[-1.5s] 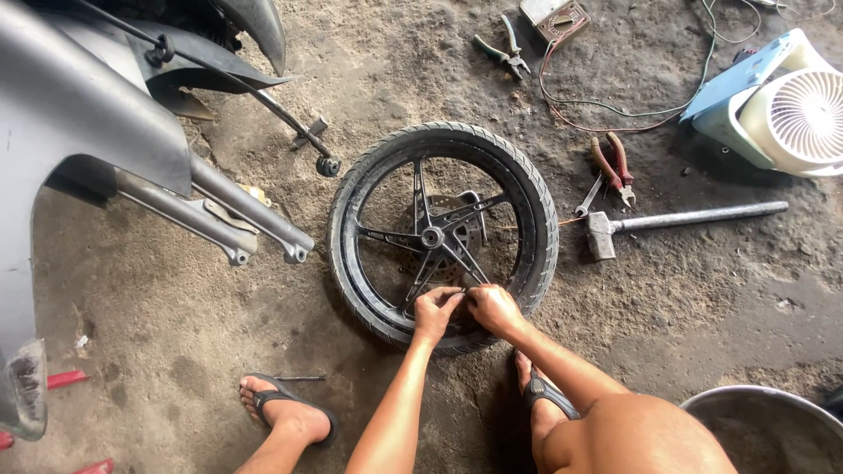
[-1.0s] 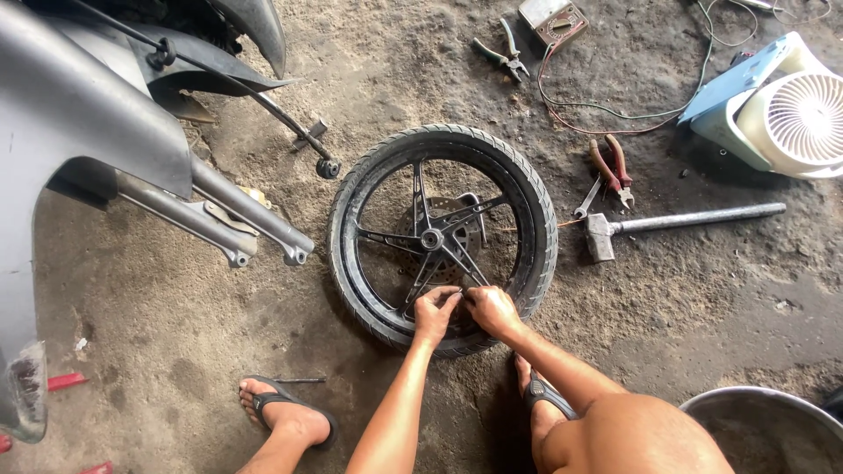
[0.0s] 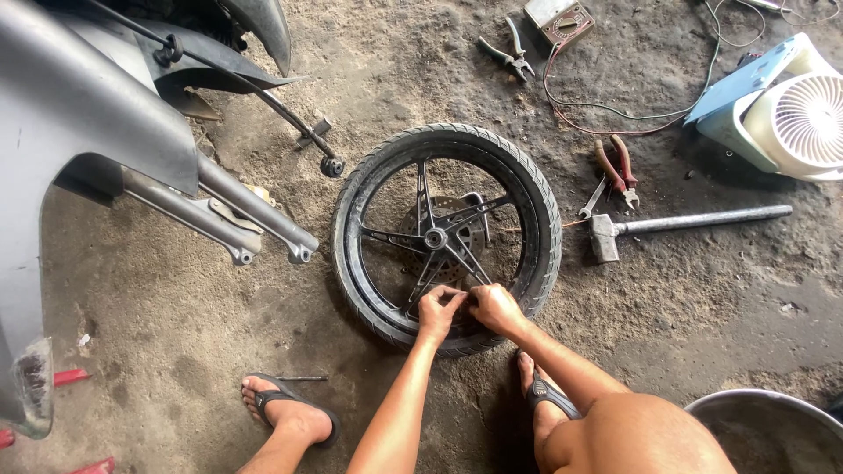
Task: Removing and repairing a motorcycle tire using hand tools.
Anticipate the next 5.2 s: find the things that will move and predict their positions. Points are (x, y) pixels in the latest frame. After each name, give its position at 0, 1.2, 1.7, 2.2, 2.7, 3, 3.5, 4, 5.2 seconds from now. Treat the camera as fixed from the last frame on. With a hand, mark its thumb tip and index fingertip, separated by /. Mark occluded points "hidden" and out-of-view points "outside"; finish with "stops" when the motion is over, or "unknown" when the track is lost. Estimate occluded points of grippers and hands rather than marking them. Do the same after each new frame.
motorcycle wheel with tire: (443, 240) (443, 240) (443, 240) (443, 240) (449, 236) (450, 221) (445, 203) (440, 201) (449, 205)
left hand: (465, 295)/(462, 293) (462, 298)/(457, 296) (458, 291)/(450, 282) (405, 308)/(391, 300) (381, 303)/(398, 306) (384, 278)/(396, 304) (438, 286)/(400, 281) (416, 280)/(397, 267) (393, 280)/(379, 272)
right hand: (469, 308)/(471, 304) (471, 308)/(472, 305) (472, 290)/(475, 282) (613, 190)/(637, 177) (536, 268)/(549, 283) (536, 231)/(553, 242) (540, 207)/(553, 224) (534, 231)/(550, 244) (561, 249)/(574, 235)

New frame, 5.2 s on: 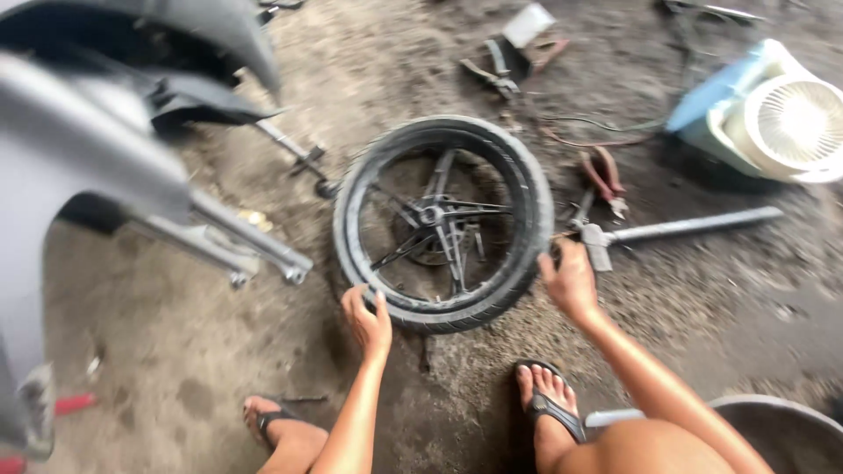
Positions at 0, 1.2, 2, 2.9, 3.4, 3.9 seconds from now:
motorcycle wheel with tire: (437, 220) (442, 189) (440, 216) (447, 220) (446, 219) (452, 224)
long silver combination wrench: (478, 244) (483, 224) (615, 337) (643, 353) stops
hooked metal tire lever: hidden (477, 236) (565, 293) (642, 251) (567, 165) hidden
left hand: (381, 293)/(367, 286) (364, 258)/(408, 273) (389, 301)/(417, 310) (350, 304)/(355, 311) (324, 245)/(354, 266) (334, 248)/(358, 271)
right hand: (542, 259)/(554, 246) (473, 232)/(473, 211) (566, 321)/(556, 300) (629, 254)/(633, 252) (540, 148)/(561, 160) (545, 157)/(556, 181)

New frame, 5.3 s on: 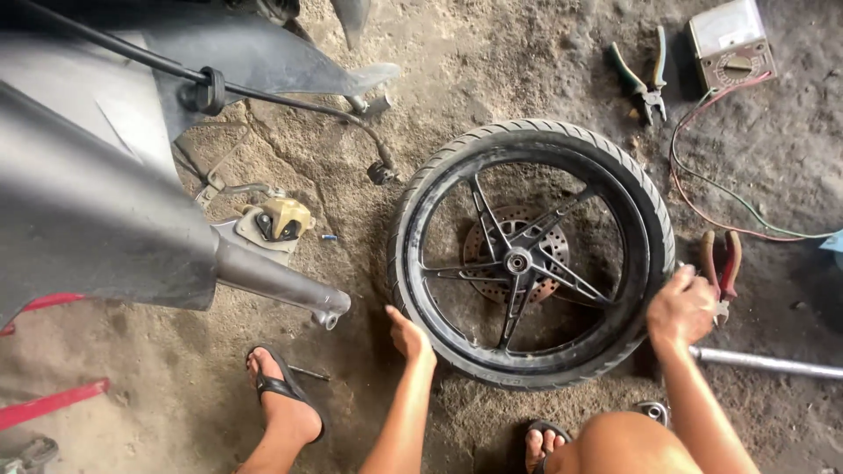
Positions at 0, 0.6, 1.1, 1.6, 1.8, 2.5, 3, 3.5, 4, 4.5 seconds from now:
motorcycle wheel with tire: (524, 258) (526, 258) (526, 252) (529, 264) (523, 260) (520, 266) (506, 266) stops
left hand: (387, 310)/(412, 319) (392, 302)/(410, 320) (382, 262)/(404, 285) (385, 292)/(409, 310) (381, 296)/(401, 312) (384, 304)/(405, 318) (398, 355)/(428, 359) (400, 349)/(425, 358) (369, 249)/(372, 254) (376, 214)/(380, 247)
right hand: (688, 268)/(682, 291) (642, 158)/(655, 183) (664, 183)/(666, 202) (643, 149)/(649, 180) (625, 138)/(635, 166) (621, 146)/(621, 172) (665, 226)/(667, 246) (665, 230)/(665, 247) (586, 314)/(597, 320) (576, 320)/(585, 321)

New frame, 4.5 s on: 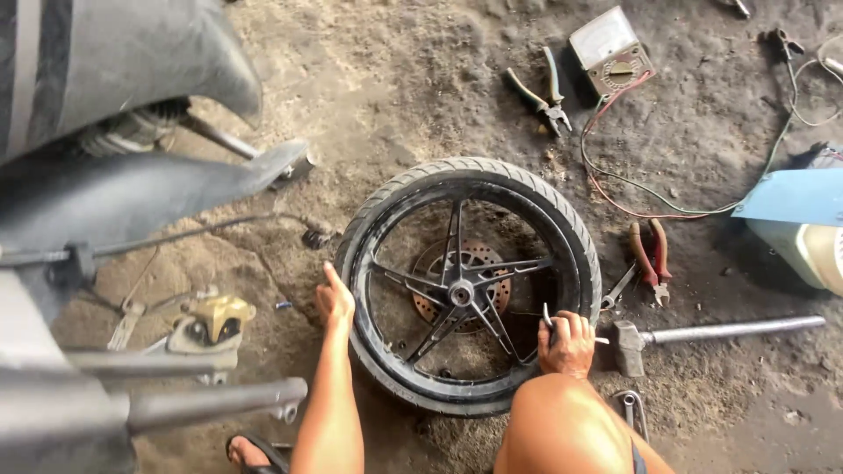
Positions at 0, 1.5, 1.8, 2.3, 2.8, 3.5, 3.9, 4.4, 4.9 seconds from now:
motorcycle wheel with tire: (465, 290) (479, 283) (476, 277) (475, 279) (470, 281) (467, 289) (466, 288) (458, 274) (453, 275)
hooked metal tire lever: (561, 330) (427, 266) (428, 264) (425, 267) (420, 266) (444, 266) (548, 343) (557, 377) (547, 393)
left hand: (326, 265)/(340, 294) (357, 272)/(355, 280) (362, 271)/(357, 279) (362, 261)/(354, 269) (365, 247)/(357, 257) (381, 345)/(352, 326) (454, 363)/(455, 355) (507, 384)/(495, 355) (521, 389)/(498, 371)
right hand: (544, 324)/(552, 323) (434, 281)/(435, 276) (435, 281)/(436, 273) (433, 281)/(435, 274) (431, 279)/(431, 273) (448, 277)/(457, 283) (575, 364)/(566, 357) (589, 399)/(579, 390) (564, 428)/(561, 410)

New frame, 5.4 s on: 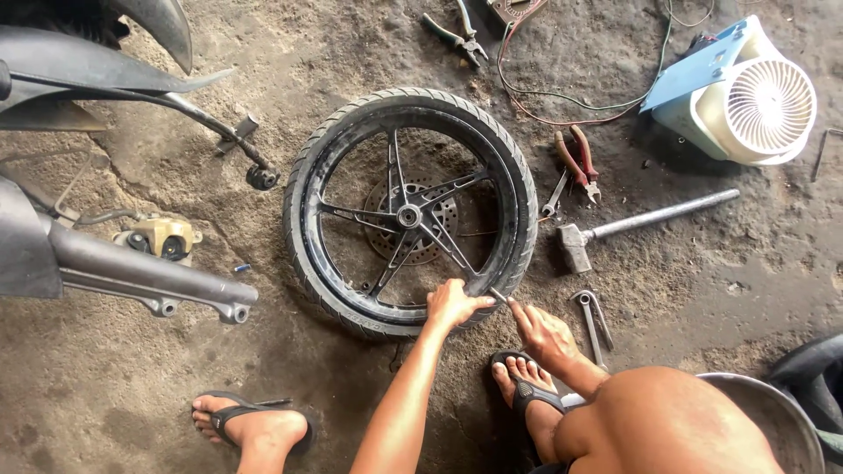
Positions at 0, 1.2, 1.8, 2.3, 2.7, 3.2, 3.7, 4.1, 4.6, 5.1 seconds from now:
motorcycle wheel with tire: (410, 216) (424, 205) (434, 207) (434, 207) (434, 207) (434, 207) (434, 207) (409, 211) stops
hooked metal tire lever: (507, 304) (518, 290) (524, 296) (537, 309) (538, 321) (546, 300) stops
hooked metal tire lever: (602, 320) (602, 320) (602, 320) (602, 320) (602, 320) (602, 320) (620, 291) (530, 303) (512, 297) (513, 291)
left hand: (493, 302)/(469, 298) (501, 301)/(476, 295) (331, 331)/(330, 331) (359, 328)/(350, 323) (410, 342)/(394, 340) (431, 336)/(432, 330) (504, 293)/(497, 262) (498, 294)/(482, 268) stops
right hand: (518, 320)/(511, 301) (535, 301)/(525, 296) (551, 291)/(542, 280) (522, 315)/(522, 301) (518, 317)/(528, 318) (608, 307)/(620, 304) (617, 306)/(622, 300) (544, 315)/(534, 301) (528, 312)/(514, 290) (528, 306)/(513, 288)

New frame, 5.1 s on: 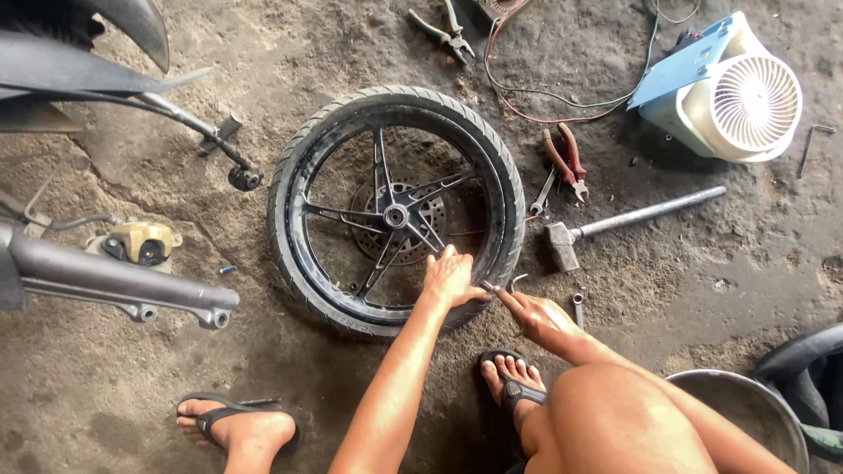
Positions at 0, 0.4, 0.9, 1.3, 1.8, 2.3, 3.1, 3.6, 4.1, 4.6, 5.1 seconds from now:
hooked metal tire lever: (501, 295) (499, 293) (471, 288) (463, 274) (499, 298) (499, 298) (498, 296) (468, 288) (467, 278) (461, 270) (455, 258)
left hand: (486, 295)/(467, 271) (485, 296)/(470, 272) (488, 298)/(471, 270) (490, 298)/(470, 278) (493, 300)/(476, 274) (495, 297)/(477, 273) (496, 300)/(479, 273) (493, 298)/(479, 273) (491, 297)/(478, 273) (506, 301)/(480, 263) (441, 275)/(437, 274)
right hand: (516, 310)/(501, 293) (498, 295)/(494, 291) (469, 272)/(461, 273) (461, 262)/(458, 266) (518, 301)/(513, 290) (512, 303)/(500, 286) (496, 296)/(506, 295) (471, 267)/(479, 287) (467, 254)/(474, 274) (457, 253)/(465, 274) (457, 241)/(468, 252)

